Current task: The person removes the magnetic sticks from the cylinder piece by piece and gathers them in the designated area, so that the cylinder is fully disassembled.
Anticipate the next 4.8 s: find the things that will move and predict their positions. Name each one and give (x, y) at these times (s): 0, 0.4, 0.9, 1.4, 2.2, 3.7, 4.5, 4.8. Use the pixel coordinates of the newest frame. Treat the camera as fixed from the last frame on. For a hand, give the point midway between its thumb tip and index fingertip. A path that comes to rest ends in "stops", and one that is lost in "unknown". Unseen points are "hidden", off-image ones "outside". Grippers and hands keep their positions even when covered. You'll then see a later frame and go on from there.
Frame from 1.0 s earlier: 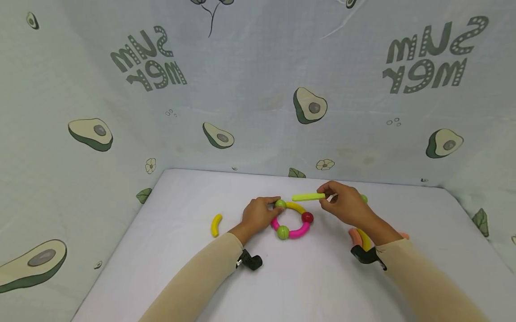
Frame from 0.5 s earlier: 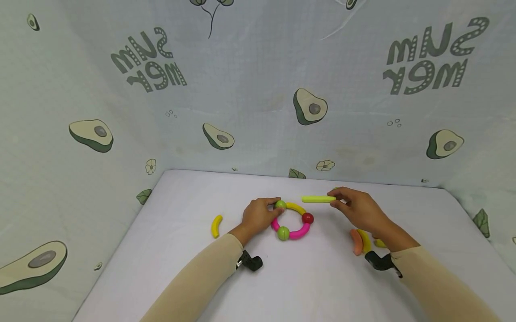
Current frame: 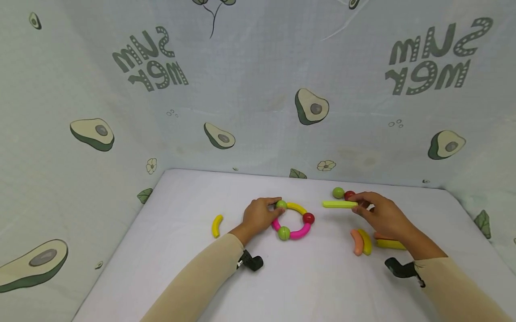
straight lime-yellow magnetic stick: (340, 205) (354, 210) (366, 215) (378, 220) (390, 226) hidden (388, 228) (388, 228)
left hand: (293, 205) (293, 205) (293, 206) (292, 206) (293, 204) (292, 204) (286, 213) (288, 224)
right hand: (362, 208) (376, 214) (389, 219) (401, 222) (413, 227) (350, 212) (302, 217) (294, 218)

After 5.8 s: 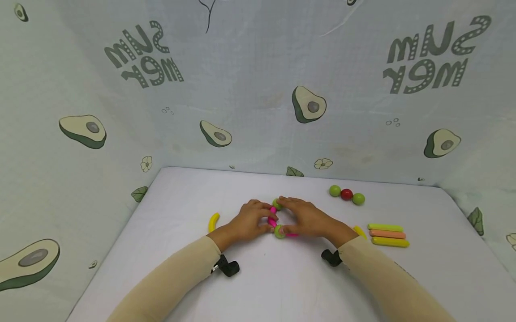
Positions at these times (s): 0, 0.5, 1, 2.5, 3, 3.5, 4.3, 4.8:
curved pink magnetic stick: (272, 217) (272, 217) (268, 218) (235, 215) (222, 215) (211, 217) (205, 224) (206, 224)
left hand: (285, 227) (285, 228) (282, 225) (246, 217) (233, 218) (221, 219) (214, 226) (216, 226)

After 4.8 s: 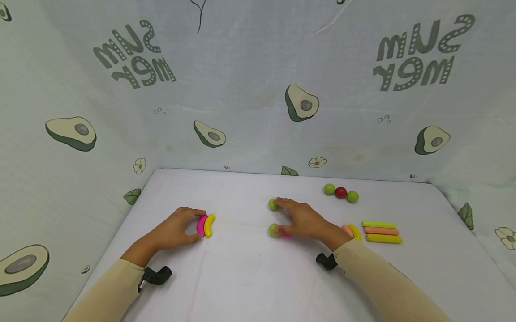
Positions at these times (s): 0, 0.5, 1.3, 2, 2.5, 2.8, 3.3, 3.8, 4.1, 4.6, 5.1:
green magnetic ball: (274, 231) (271, 228) (263, 224) (258, 222) (259, 222) (258, 221) (257, 220) (255, 215) (251, 209) (237, 196) (223, 186)
curved pink magnetic stick: (288, 235) (285, 232) (278, 233) (271, 234) stops
red magnetic ball: hidden hidden (293, 225) (286, 234) stops
left hand: (211, 227) (216, 218) (251, 230) (268, 226) (270, 225) (270, 225) (270, 224) (266, 217) (261, 210) (247, 198) (233, 188)
right hand: (283, 217) (288, 214) (298, 230) (288, 239) stops

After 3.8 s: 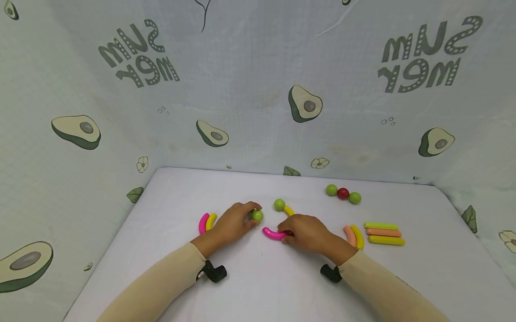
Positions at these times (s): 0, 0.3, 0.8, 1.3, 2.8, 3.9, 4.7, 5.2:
green magnetic ball: (257, 216) (252, 209) (239, 196) (225, 186) (211, 181) (208, 189) stops
left hand: (268, 218) (263, 211) (249, 198) (235, 188) (219, 181) (212, 184) (226, 185) (255, 212)

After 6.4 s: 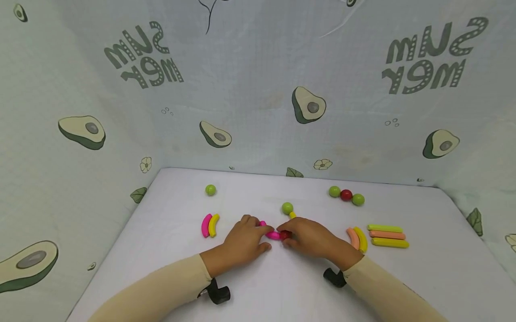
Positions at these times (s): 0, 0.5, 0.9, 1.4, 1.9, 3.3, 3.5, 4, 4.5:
curved pink magnetic stick: (270, 233) (270, 233) (269, 234) (267, 236) (262, 237) (209, 216) (203, 216) (196, 221) (197, 224)
left hand: (281, 242) (279, 241) (278, 240) (279, 244) (276, 240) (221, 219) (214, 219) (207, 223) (208, 227)

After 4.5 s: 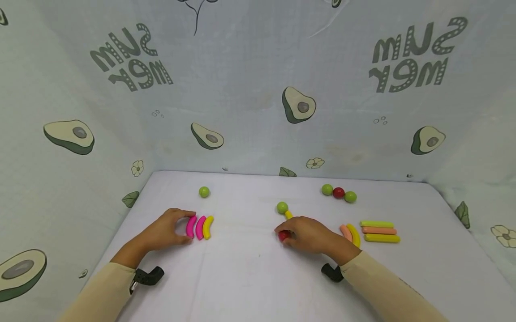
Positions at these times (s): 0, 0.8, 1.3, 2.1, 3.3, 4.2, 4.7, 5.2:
green magnetic ball: (282, 207) (282, 207) (282, 207) (282, 207) (281, 209) (275, 204) (259, 193) (241, 183)
left hand: (201, 229) (223, 217) (253, 223) (281, 213) (293, 211) (286, 205) (270, 194) (251, 185)
right hand: (290, 241) (289, 241) (290, 237) (302, 220) (299, 224) stops

